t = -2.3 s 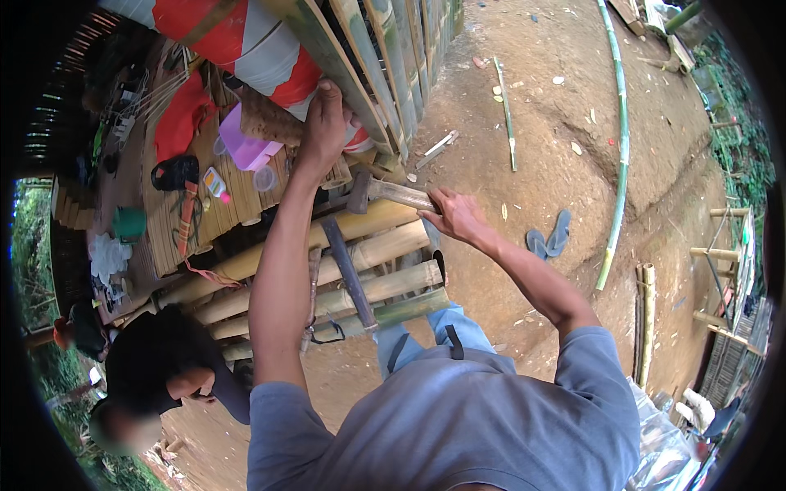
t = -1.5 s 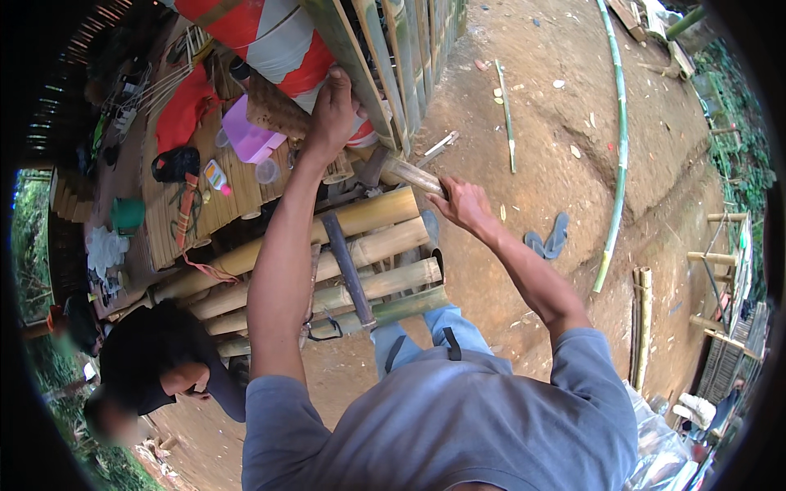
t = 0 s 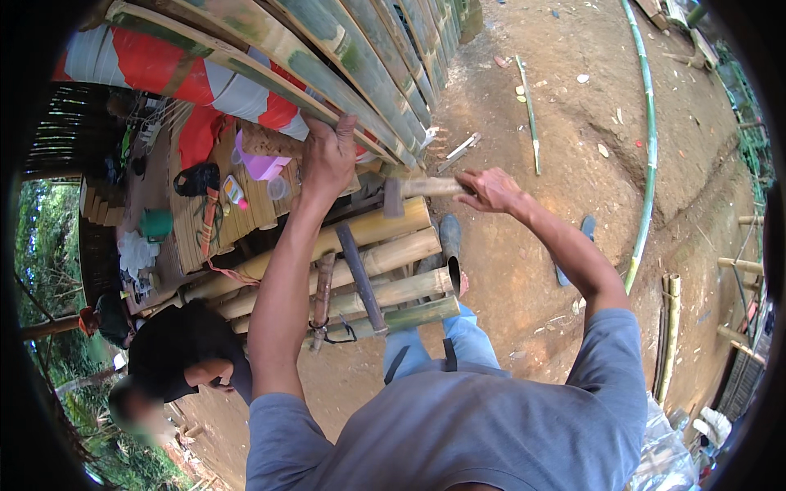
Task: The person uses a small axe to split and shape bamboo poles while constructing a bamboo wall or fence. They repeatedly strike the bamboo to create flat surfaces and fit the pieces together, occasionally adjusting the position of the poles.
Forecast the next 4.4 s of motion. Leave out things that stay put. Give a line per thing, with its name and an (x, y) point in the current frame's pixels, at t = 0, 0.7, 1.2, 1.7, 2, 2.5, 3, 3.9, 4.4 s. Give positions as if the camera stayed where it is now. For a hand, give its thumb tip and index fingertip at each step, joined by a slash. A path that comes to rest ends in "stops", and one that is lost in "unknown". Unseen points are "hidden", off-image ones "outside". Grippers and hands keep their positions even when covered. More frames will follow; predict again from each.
small axe with wooden handle: (420, 189) (417, 181) (423, 248) (391, 206) (384, 200) (387, 200) (386, 199) (413, 223) (433, 216)
left hand: (352, 113)/(320, 101) (348, 116)/(317, 102) (341, 116)/(321, 104) (323, 100)/(326, 71) (326, 98)/(338, 70) (335, 94)/(340, 66) (333, 94)/(338, 67) (337, 94)/(346, 79) (364, 122)/(338, 112)
right hand: (458, 200)/(462, 183) (455, 189)/(459, 171) (431, 280)/(428, 283) (389, 222)/(365, 225) (379, 216)/(358, 218) (381, 216)/(362, 219) (384, 217)/(364, 220) (401, 252)/(392, 254) (457, 244)/(466, 224)

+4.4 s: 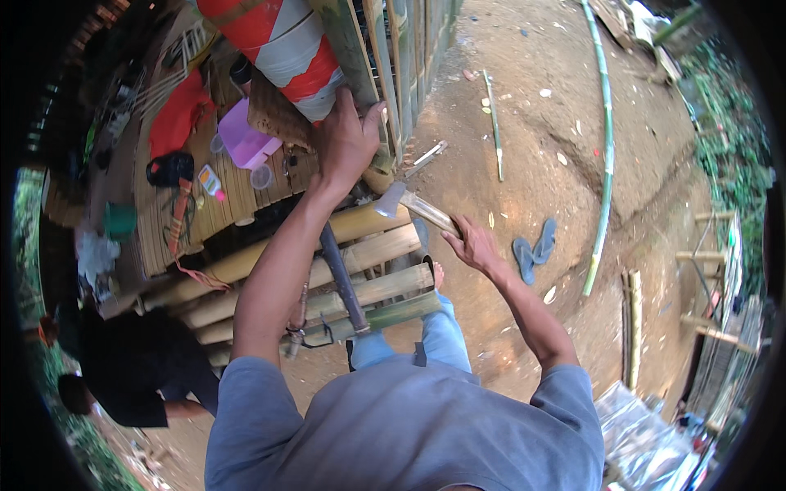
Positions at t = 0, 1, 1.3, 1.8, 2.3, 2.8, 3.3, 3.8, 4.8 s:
small axe with wooden handle: (420, 209) (414, 187) (412, 182) (408, 172) (474, 237) outside outside outside outside
left hand: (381, 105)/(355, 94) (370, 116)/(347, 95) (372, 114)/(341, 85) (373, 113)/(347, 90) (361, 65)/(319, 47) (361, 10)/outside stops
right hand: (445, 235)/(452, 216) (449, 189)/(440, 169) (446, 185)/(438, 164) (443, 183)/(436, 164) (486, 253)/(487, 245) (440, 67)/(415, 71) (448, 46)/(406, 48) (429, 54)/(399, 64) (453, 51)/(415, 59)

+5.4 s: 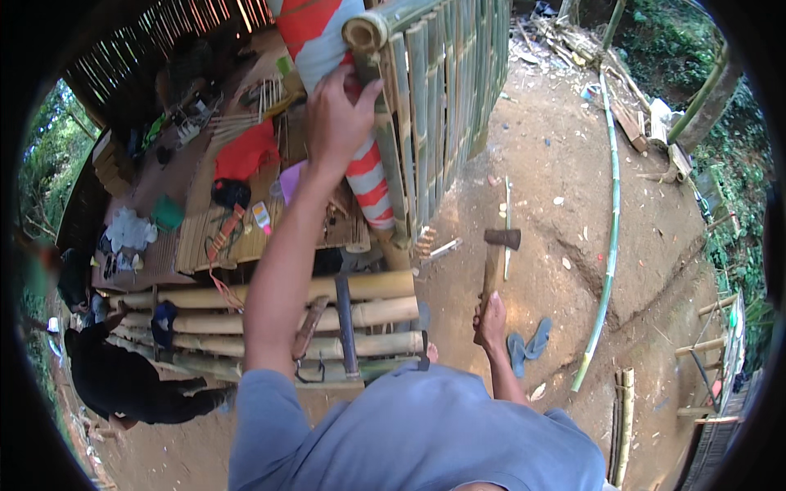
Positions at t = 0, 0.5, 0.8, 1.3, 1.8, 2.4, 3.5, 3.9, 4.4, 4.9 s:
small axe with wooden handle: (494, 268) (522, 299) (507, 299) (480, 346) (453, 385) (450, 402) (473, 281) (435, 221) (445, 218) (515, 316)
left hand: (374, 83)/(351, 76) (384, 78)/(356, 59) (357, 163)/(343, 147) (351, 376)/(353, 375) (317, 348)/(322, 346) (307, 342)/(312, 342) (400, 174)/(387, 157) (398, 182)/(383, 171) (397, 183)/(385, 179) (402, 177)/(387, 173)
right hand: (495, 294)/(480, 299) (524, 319)/(509, 325) (509, 319)/(502, 330) (479, 426)/(482, 440) (455, 402)/(456, 416) (448, 414)/(448, 427) (460, 315)/(461, 313) (431, 250)/(435, 246) (441, 249)/(442, 250) (506, 341)/(505, 349)

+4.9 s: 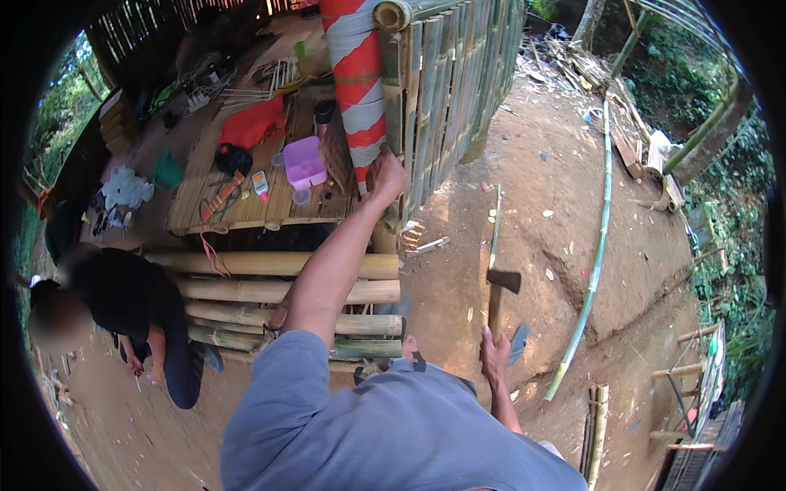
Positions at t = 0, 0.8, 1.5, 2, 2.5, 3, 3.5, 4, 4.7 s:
small axe with wooden handle: (496, 304) (458, 265) (507, 196) (519, 296) (449, 376) (444, 432) (527, 407) (503, 398) (479, 404)
left hand: (401, 157)/(388, 152) (366, 30)/(359, 12) (376, 34)/(349, 10) (452, 366)/(455, 367) (446, 361)/(452, 357) (428, 430)/(432, 430) (513, 409)/(517, 407) (491, 396)/(492, 394) (479, 398)/(479, 398)
right hand: (485, 328)/(483, 336) (459, 293)/(457, 304) (515, 219)/(515, 231) (520, 301)/(518, 310) (502, 378)/(487, 363) (457, 41)/(447, 23) (417, 34)/(410, 18) (413, 38)/(405, 23) (421, 34)/(417, 19)

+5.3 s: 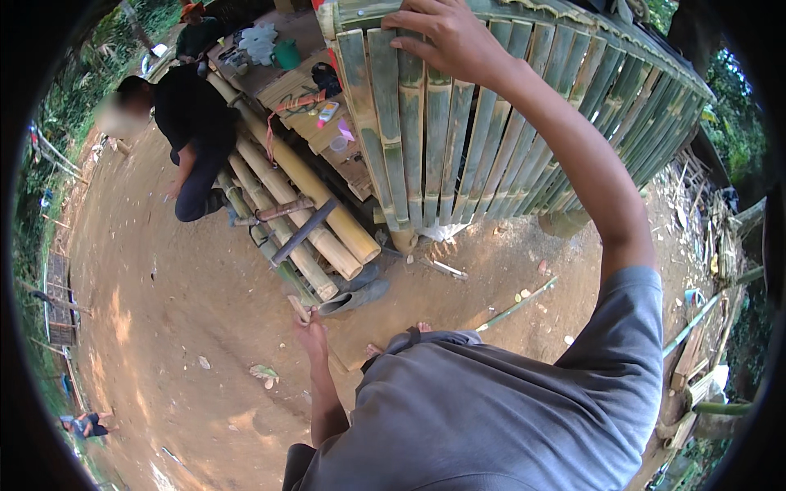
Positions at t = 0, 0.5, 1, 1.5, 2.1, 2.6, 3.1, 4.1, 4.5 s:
small axe with wooden handle: (301, 309) (316, 339) (318, 347) (321, 354) (321, 353) (327, 360) (328, 380) (307, 374) (297, 377)
left hand: (314, 309)/(310, 311) (329, 340)/(324, 341) (329, 347)/(319, 347) (332, 354)/(325, 354) (331, 355)/(324, 358) (338, 361)/(334, 366) (338, 379)/(336, 384) (315, 374)/(312, 378) (307, 376)/(305, 380)
right hand: (400, 41)/(391, 22) (399, 42)/(414, 23) (398, 51)/(407, 32) (402, 50)/(415, 39) (399, 42)/(419, 24) (411, 34)/(433, 16) (422, 33)/(421, 13) (406, 41)/(424, 17) (401, 40)/(425, 17)

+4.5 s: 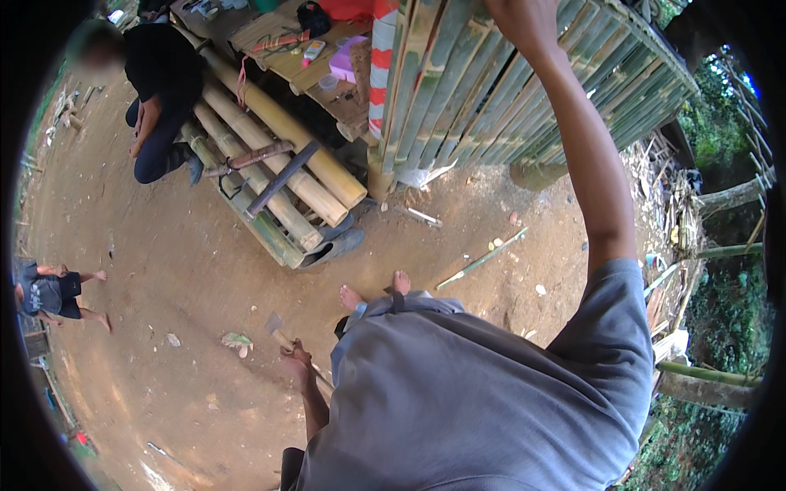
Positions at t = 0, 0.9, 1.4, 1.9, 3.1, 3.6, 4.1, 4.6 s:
small axe with wooden handle: (286, 342) (308, 362) (294, 350) (295, 349) (301, 340) (282, 338) (375, 215) (377, 209)
left hand: (297, 339)/(294, 344) (319, 355)/(316, 360) (306, 347)/(303, 352) (304, 343)/(300, 348) (313, 338)/(311, 344) (293, 334)/(291, 339) (381, 222)/(380, 227) (400, 119)/(383, 83)
right hand: outside outside outside outside (420, 103)/(424, 99) (411, 115)/(416, 118) (367, 273)/(369, 263) (366, 229)/(351, 234)

